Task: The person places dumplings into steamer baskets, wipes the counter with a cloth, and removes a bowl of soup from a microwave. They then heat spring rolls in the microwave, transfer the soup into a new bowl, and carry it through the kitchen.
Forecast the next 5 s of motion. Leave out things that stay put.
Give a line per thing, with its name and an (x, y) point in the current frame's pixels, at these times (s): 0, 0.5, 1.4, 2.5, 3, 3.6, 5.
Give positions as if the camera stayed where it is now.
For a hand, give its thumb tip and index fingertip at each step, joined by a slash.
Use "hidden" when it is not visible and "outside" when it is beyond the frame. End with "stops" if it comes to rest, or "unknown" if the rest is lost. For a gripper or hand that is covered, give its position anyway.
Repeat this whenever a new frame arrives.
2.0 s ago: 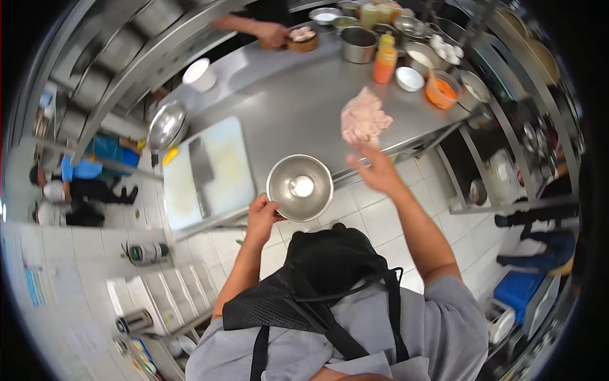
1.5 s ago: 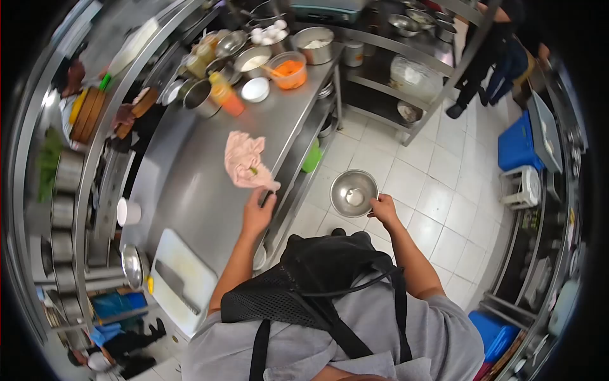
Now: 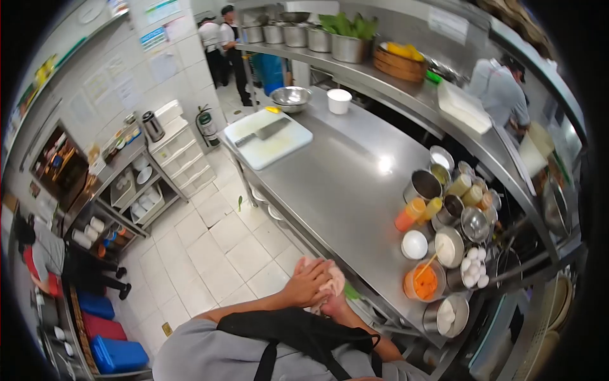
peach-pink cleaning cloth: (322, 280) (235, 266) (365, 180) hidden hidden hidden hidden
left hand: (330, 292)/(332, 275) (256, 278)/(247, 262) (222, 309)/(219, 309) unknown
right hand: (334, 268)/(317, 264) (242, 264)/(239, 262) (364, 179)/(381, 172) unknown

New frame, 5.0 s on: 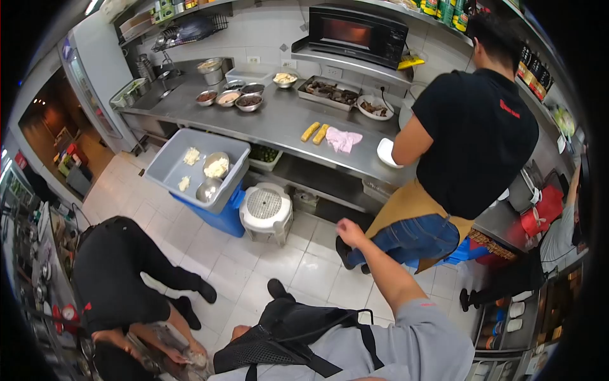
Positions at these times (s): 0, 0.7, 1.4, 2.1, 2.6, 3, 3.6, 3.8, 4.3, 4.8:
black microwave door: (348, 35) (348, 35) (349, 38) (277, 48) (274, 49) (273, 49) (275, 49) (275, 50) (280, 50) (285, 48)
black microwave timer knob: (394, 53) (387, 55) (387, 47) (387, 39) stops
left hand: (253, 323)/(252, 324) (241, 212)/(242, 212) (272, 112)/(273, 109) (285, 77)/(276, 66) (283, 78)/(273, 70) (283, 76)/(272, 68) (282, 78)/(271, 69) (282, 78)/(272, 69) (283, 79)/(276, 71) (282, 77)/(274, 66)
right hand: (338, 228)/(341, 224) (384, 56)/(389, 57) (390, 61)/(401, 55) (358, 34)/(358, 25) (359, 34)/(357, 28) (358, 34)/(357, 27) (358, 28)/(357, 33) (359, 30)/(357, 32) (364, 30)/(361, 32) (366, 37)/(365, 41)

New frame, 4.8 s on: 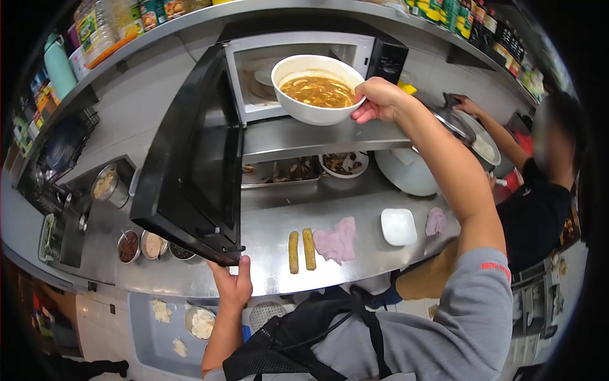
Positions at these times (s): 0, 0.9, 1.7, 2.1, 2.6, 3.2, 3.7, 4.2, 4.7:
black microwave door: (198, 157) (194, 161) (192, 161) (187, 160) (187, 179) (188, 167) (194, 154) (198, 157) (200, 165)
white bowl of soup: (318, 90) (355, 213) (357, 203) (357, 203) (357, 203) (357, 203) (357, 203) (357, 202) (382, 207)
round white plate: (269, 78) (269, 78) (269, 78) (282, 73) (336, 147) (392, 245) (398, 230) stops
left hand: (242, 254)/(213, 236) (226, 253)/(198, 234) (236, 253)/(203, 233) (231, 255)/(200, 236) (225, 253)/(194, 233) (224, 254)/(195, 231) (225, 253)/(195, 233) (228, 255)/(201, 236) (227, 254)/(195, 236)
right hand: (357, 94)/(350, 98) (371, 224)/(367, 224) (323, 109)/(325, 102) (304, 69)/(308, 72) (314, 73)/(310, 75) (412, 249)/(415, 248) (411, 235)/(417, 237) (366, 215)/(362, 217) (395, 222)/(388, 224)

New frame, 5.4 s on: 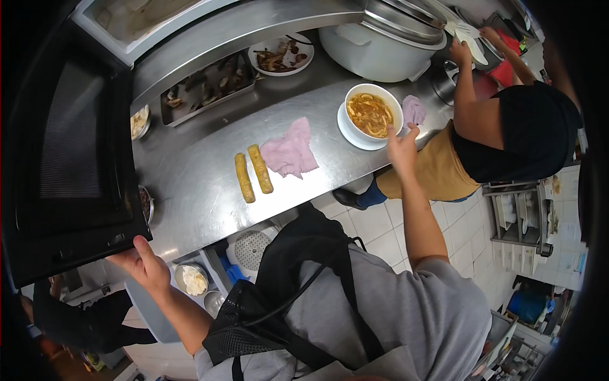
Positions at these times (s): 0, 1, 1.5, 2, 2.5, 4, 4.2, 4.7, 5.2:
black microwave door: (74, 148) (67, 144) (72, 141) (67, 152) (73, 156) outside outside stops
pair of spring rolls: (253, 173) (250, 173) (246, 159) (235, 110) outside hidden hidden hidden hidden
left hand: (134, 236)/(101, 228) (138, 230)/(103, 225) (146, 226)/(110, 217) (140, 234)/(102, 224) (141, 236)/(106, 228) (234, 201)/(222, 160) (223, 219)/(208, 185) (229, 261)/(216, 250) (228, 263)/(217, 254)
right hand: (387, 127)/(398, 125) (245, 186)/(254, 156) (255, 183)/(252, 154) (234, 111)/(191, 91) outside (308, 2)/outside (241, 8)/outside outside outside

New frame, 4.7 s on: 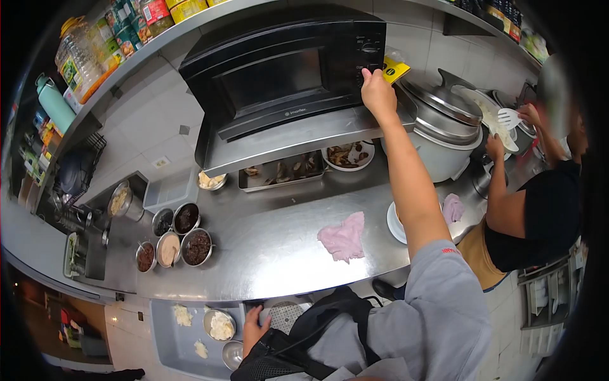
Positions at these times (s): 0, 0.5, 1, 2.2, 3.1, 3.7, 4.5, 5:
white bowl of soup: (408, 215) (408, 215) (408, 215) (421, 209) (470, 351) (520, 352) (559, 305) hidden
round white plate: (397, 223) (397, 223) (397, 223) (412, 222) (456, 348) (511, 352) (554, 307) (568, 283)
left hand: (269, 316)/(259, 304) (266, 318)/(259, 308) (282, 314)/(277, 302) (396, 188)/(397, 195) (465, 313)/(457, 315) (523, 327)/(517, 330) (562, 287)/(557, 290) unknown
right hand: (364, 68)/(374, 77) (371, 70)/(358, 91) (387, 175)/(386, 178) (436, 213)/(431, 210) (476, 357)/(473, 350) (519, 362)/(518, 357) (560, 310)/(559, 307) unknown

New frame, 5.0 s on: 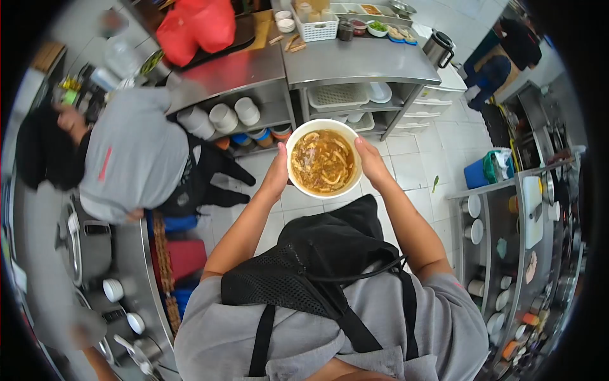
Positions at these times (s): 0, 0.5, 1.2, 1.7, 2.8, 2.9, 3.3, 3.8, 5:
white bowl of soup: (324, 159) (357, 71) (352, 45) stops
round white plate: (324, 164) (354, 81) (349, 55) (349, 55) hidden hidden hidden hidden hidden
left hand: (282, 142)/(296, 140) (324, 55)/(331, 63) (330, 64)/(327, 63) (319, 136)/(315, 136) (458, 208)/(455, 204) (467, 222)/(463, 222) (464, 300)/(459, 293) (465, 335)/(459, 331) (432, 289)/(424, 289)
right hand: (357, 138)/(349, 132) (378, 56)/(370, 61) (410, 67)/(402, 69) (369, 256)/(363, 262) (448, 316)/(444, 318) (456, 325)/(454, 327) (481, 337)/(482, 338) (474, 341)/(475, 342) (491, 306)/(491, 306)

